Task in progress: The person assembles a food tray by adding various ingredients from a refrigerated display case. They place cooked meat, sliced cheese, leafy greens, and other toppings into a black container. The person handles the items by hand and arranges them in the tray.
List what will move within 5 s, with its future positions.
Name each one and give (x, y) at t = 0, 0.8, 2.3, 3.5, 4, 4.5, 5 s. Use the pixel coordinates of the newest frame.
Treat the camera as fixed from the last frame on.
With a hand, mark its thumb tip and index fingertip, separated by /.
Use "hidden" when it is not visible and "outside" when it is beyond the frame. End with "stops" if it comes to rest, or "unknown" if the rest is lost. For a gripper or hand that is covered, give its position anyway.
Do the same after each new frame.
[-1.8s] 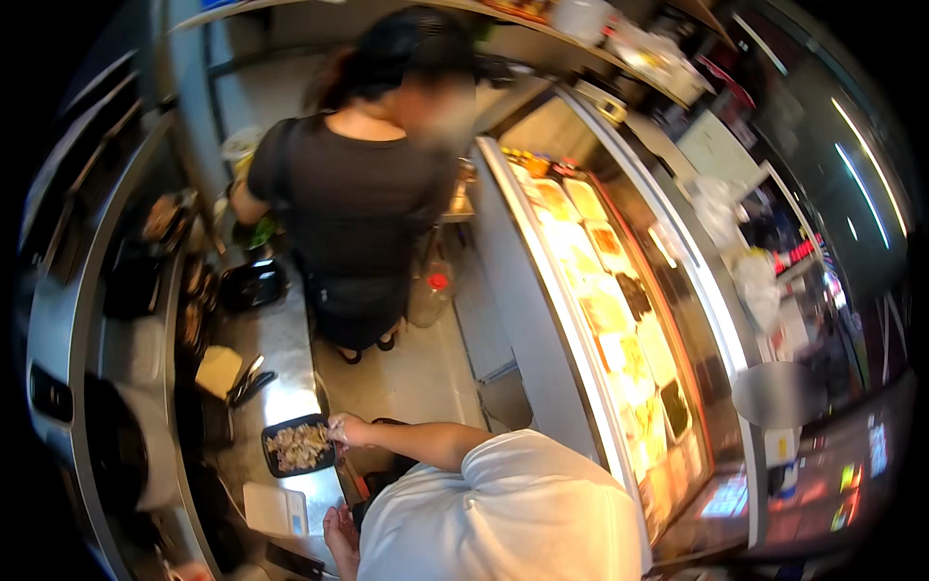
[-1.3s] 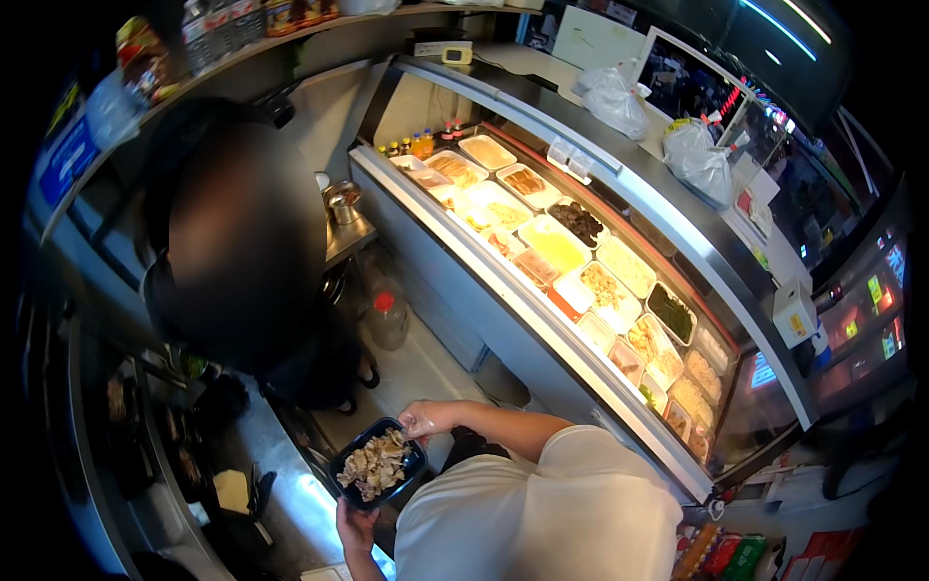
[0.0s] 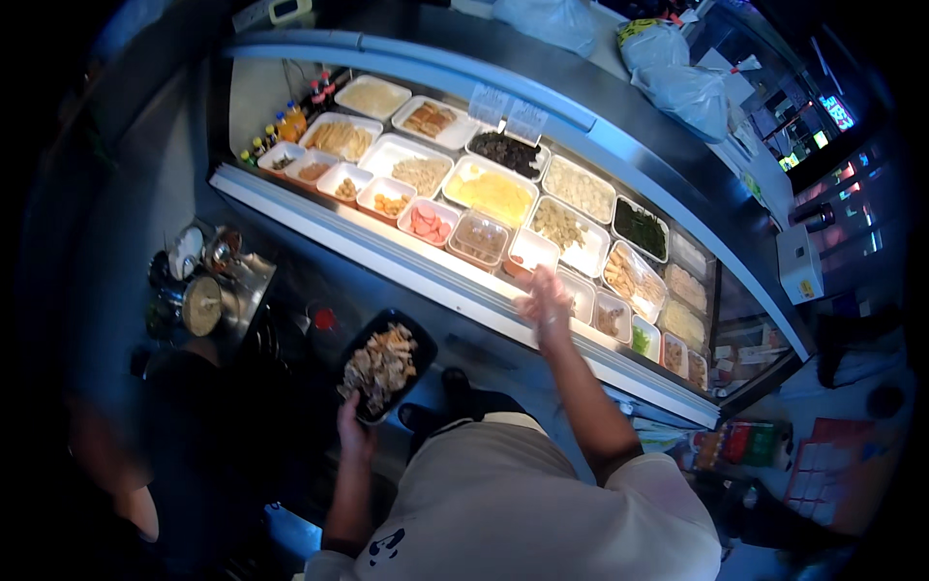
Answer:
black tray with cooked meat: (386, 365) (407, 333) (429, 314) (429, 313) (428, 303) (423, 290) (410, 291)
bunch of pale yellow slices: hidden hidden (536, 196) (510, 181) (530, 174) (452, 260) (422, 275)
left hand: (354, 393)/(362, 380) (377, 351)/(383, 339) (403, 341)/(402, 331) (408, 339)/(405, 329) (409, 332)/(407, 320) (402, 321)/(404, 308) (386, 327)/(395, 310)
right hand: (539, 276)/(537, 267) (520, 224)/(530, 209) (538, 189)/(540, 181) (513, 183)/(508, 177) (530, 173)/(532, 161) (449, 252)/(439, 246) (467, 251)/(431, 229)

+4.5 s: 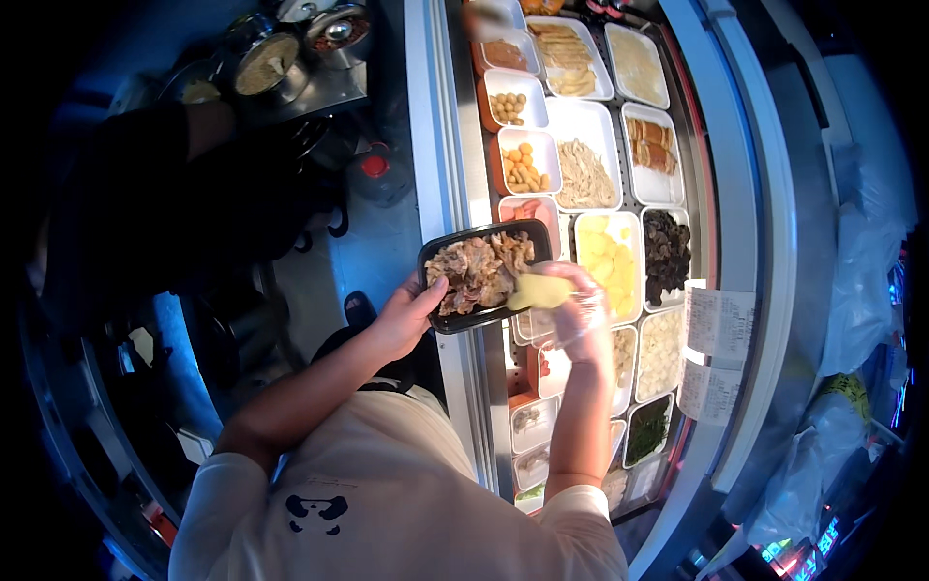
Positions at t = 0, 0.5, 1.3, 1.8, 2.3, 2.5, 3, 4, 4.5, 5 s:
black tray with cooked meat: (485, 275) (477, 268) (436, 263) (442, 280) (445, 280) (447, 280) (451, 280) (472, 296) (455, 366) (454, 389)
bunch of pale yellow slices: (540, 292) (507, 273) (444, 257) (453, 279) (457, 278) (458, 278) (462, 277) (478, 281) (461, 356) (456, 386)
bunch of pale yellow slices: hidden hidden hidden hidden (616, 274) (610, 273) (605, 274) (509, 295) (490, 372) (491, 392)
left hand: (441, 278)/(453, 268) (425, 269)/(446, 262) (378, 279)/(398, 267) (387, 292)/(401, 281) unknown
right hand: (547, 284)/(546, 269) (562, 304)/(564, 254) (614, 299)/(632, 288) (612, 287)/(627, 281) (620, 273)/(624, 268) (604, 270)/(617, 264) (599, 270)/(614, 260) (552, 318)/(577, 302) (550, 433)/(581, 429) (630, 418)/(637, 415)

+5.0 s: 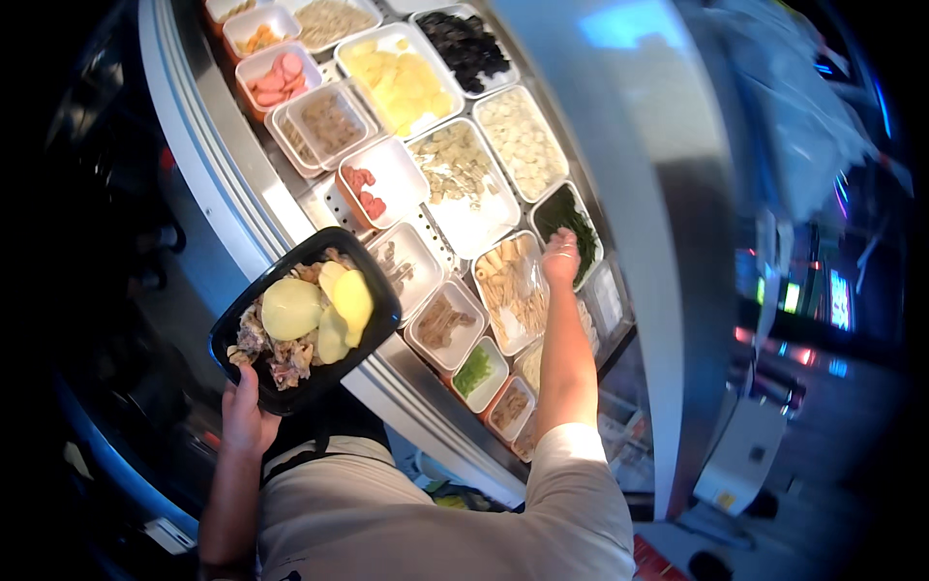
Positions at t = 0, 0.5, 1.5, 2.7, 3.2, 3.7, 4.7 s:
black tray with cooked meat: (305, 320) (324, 322) (393, 269) (334, 301) (322, 344) (247, 395) (155, 401)
bunch of pale yellow slices: (305, 315) (333, 317) (407, 250) (323, 267) (316, 319) hidden hidden
bunch of pale yellow slices: (348, 296) (370, 298) (426, 250) hidden hidden hidden hidden
clump of dark green seaweed: (566, 229) (575, 217) (645, 223) (359, 279) (343, 335) (259, 386) hidden
left hand: (243, 361)/(259, 332) (265, 363)/(280, 327) (354, 282)/(369, 265) (280, 320)/(312, 304) (281, 359)/(305, 347) (214, 407)/(239, 389) (145, 427)/(157, 402)
right hand: (552, 237)/(559, 230) (557, 230)/(575, 217) (653, 230)/(666, 230) (355, 355)/(340, 304) (339, 398)/(318, 348) (251, 452)/(235, 438) (143, 471)/(109, 431)

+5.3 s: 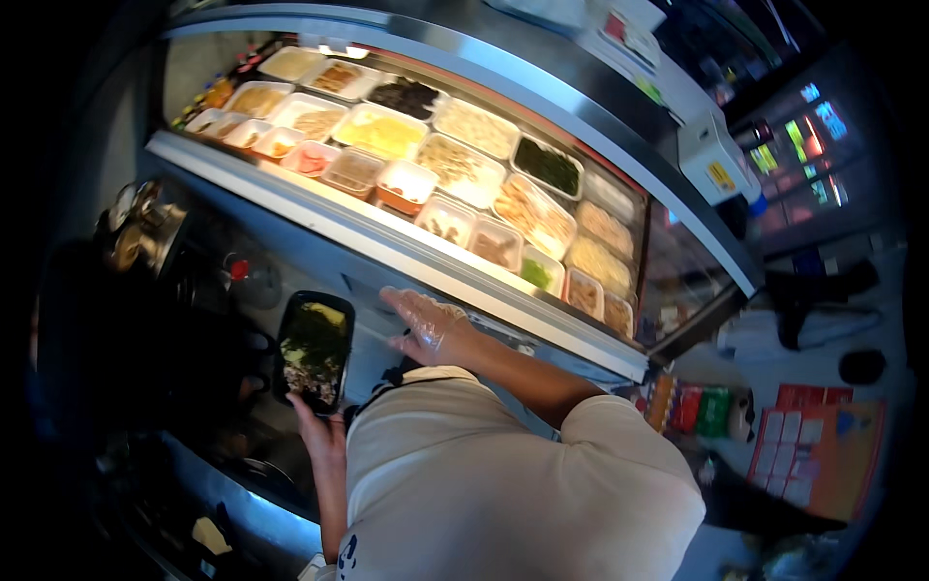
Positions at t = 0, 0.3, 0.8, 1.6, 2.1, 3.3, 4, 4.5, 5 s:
black tray with cooked meat: (315, 352) (349, 297) (414, 251) (420, 234) (433, 236) (501, 228) (488, 211) (482, 217) (459, 222)
bunch of pale yellow slices: hidden hidden hidden (409, 222) (426, 221) hidden hidden hidden (448, 207)
bunch of pale yellow slices: (330, 312) (370, 266) (437, 223) (448, 209) (465, 216) hidden hidden hidden (490, 213)
clump of dark green seaweed: (319, 334) (355, 284) (421, 241) (433, 224) (449, 227) (520, 214) (504, 198) (499, 205) (471, 213)
handful of leafy green stalks: hidden (541, 274) (541, 274) (545, 279) (547, 283) (492, 191) (483, 165) (481, 200) (467, 209)
left hand: (288, 394)/(305, 374) (315, 329)/(330, 317) (378, 275)/(397, 269) (383, 251)/(395, 248) (397, 243)/(409, 244) (467, 217)/(480, 230) (452, 205)/(471, 218) (452, 214)/(465, 224) (426, 219)/(441, 228)
right hand: (399, 344)/(393, 298) (507, 281)/(507, 267) (526, 295)/(536, 271) (542, 287)/(551, 282) (544, 290)/(554, 291) (491, 233)/(491, 203) (499, 214)/(491, 195) (525, 203)/(523, 193) (538, 289)/(542, 287)

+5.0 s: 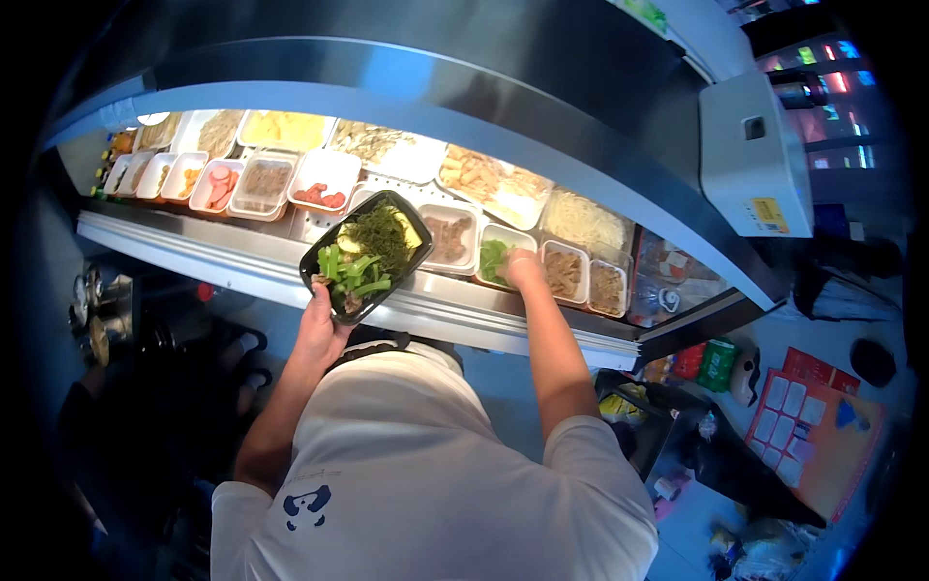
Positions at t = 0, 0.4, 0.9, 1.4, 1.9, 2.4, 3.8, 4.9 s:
black tray with cooked meat: (366, 256) (377, 262) (377, 256) (409, 254) (393, 252) (371, 266) (295, 290) (210, 322)
bunch of pale yellow slices: (406, 229) (419, 236) (419, 234) (428, 234) (437, 234) hidden (315, 245) (216, 280)
clump of dark green seaweed: (380, 237) (395, 241) (395, 238) (430, 232) (412, 237) (389, 241) (296, 267) (208, 303)
handful of leafy green stalks: (353, 272) (366, 281) (361, 268) (395, 265) (375, 264) (360, 281) (284, 319) (209, 345)
clear plastic lid: (263, 184) (263, 184) (263, 184) (263, 184) (263, 184) (263, 184) (263, 184) (292, 171)
left hand: (318, 280)/(349, 265) (329, 287)/(358, 273) (332, 273)/(363, 264) (359, 261)/(387, 260) (326, 281)/(355, 273) (329, 295)/(353, 278) (260, 348)/(276, 318) (193, 375)/(204, 350)
right hand: (503, 271)/(510, 264) (508, 264)/(511, 263) (512, 263)/(515, 267) (456, 270)/(467, 241) (537, 269)/(545, 276) (545, 272)/(563, 269) (451, 215)/(453, 196) (316, 201)/(314, 194)

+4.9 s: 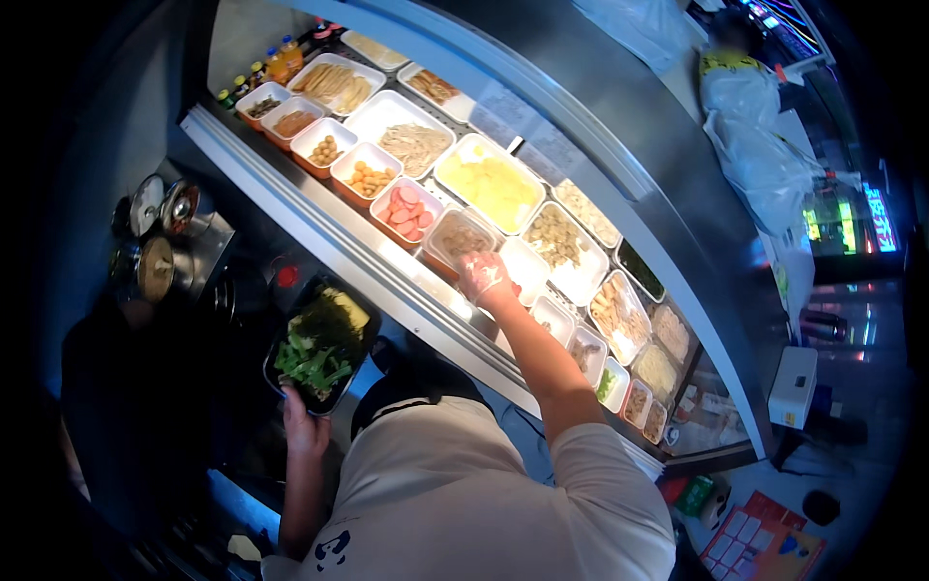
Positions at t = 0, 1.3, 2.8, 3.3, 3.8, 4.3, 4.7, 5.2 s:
black tray with cooked meat: (322, 343) (340, 356) (347, 347) (350, 346) (350, 321) (349, 310) (368, 305) (385, 307)
bunch of pale yellow slices: (347, 306) (358, 313) (368, 306) (373, 305) (384, 286) (382, 279) (405, 277) (429, 282)
clump of dark green seaweed: (328, 322) (344, 336) (350, 325) (357, 323) (361, 300) (360, 291) (384, 285) (404, 287)
handful of leafy green stalks: (312, 363) (334, 378) (340, 369) (342, 367) (338, 338) (335, 328) (354, 316) (374, 316)
clear plastic lid: (462, 240) (411, 205) stops
handful of brown food strips: hidden hidden (452, 241) (452, 241) (459, 245) (468, 248) (494, 247) (459, 303)
left hand: (283, 385)/(300, 361) (310, 407)/(324, 380) (315, 395)/(330, 371) (316, 392)/(330, 369) (310, 360)/(327, 339) (309, 346)/(324, 327) (327, 331)/(339, 318) (343, 331)/(361, 317)
right hand: (468, 280)/(468, 271) (422, 246)/(403, 235) (447, 247)/(450, 240) (447, 252)/(449, 242) (457, 262)/(461, 235) (465, 246)/(467, 241) (489, 239)/(488, 239) (441, 302)/(449, 289)

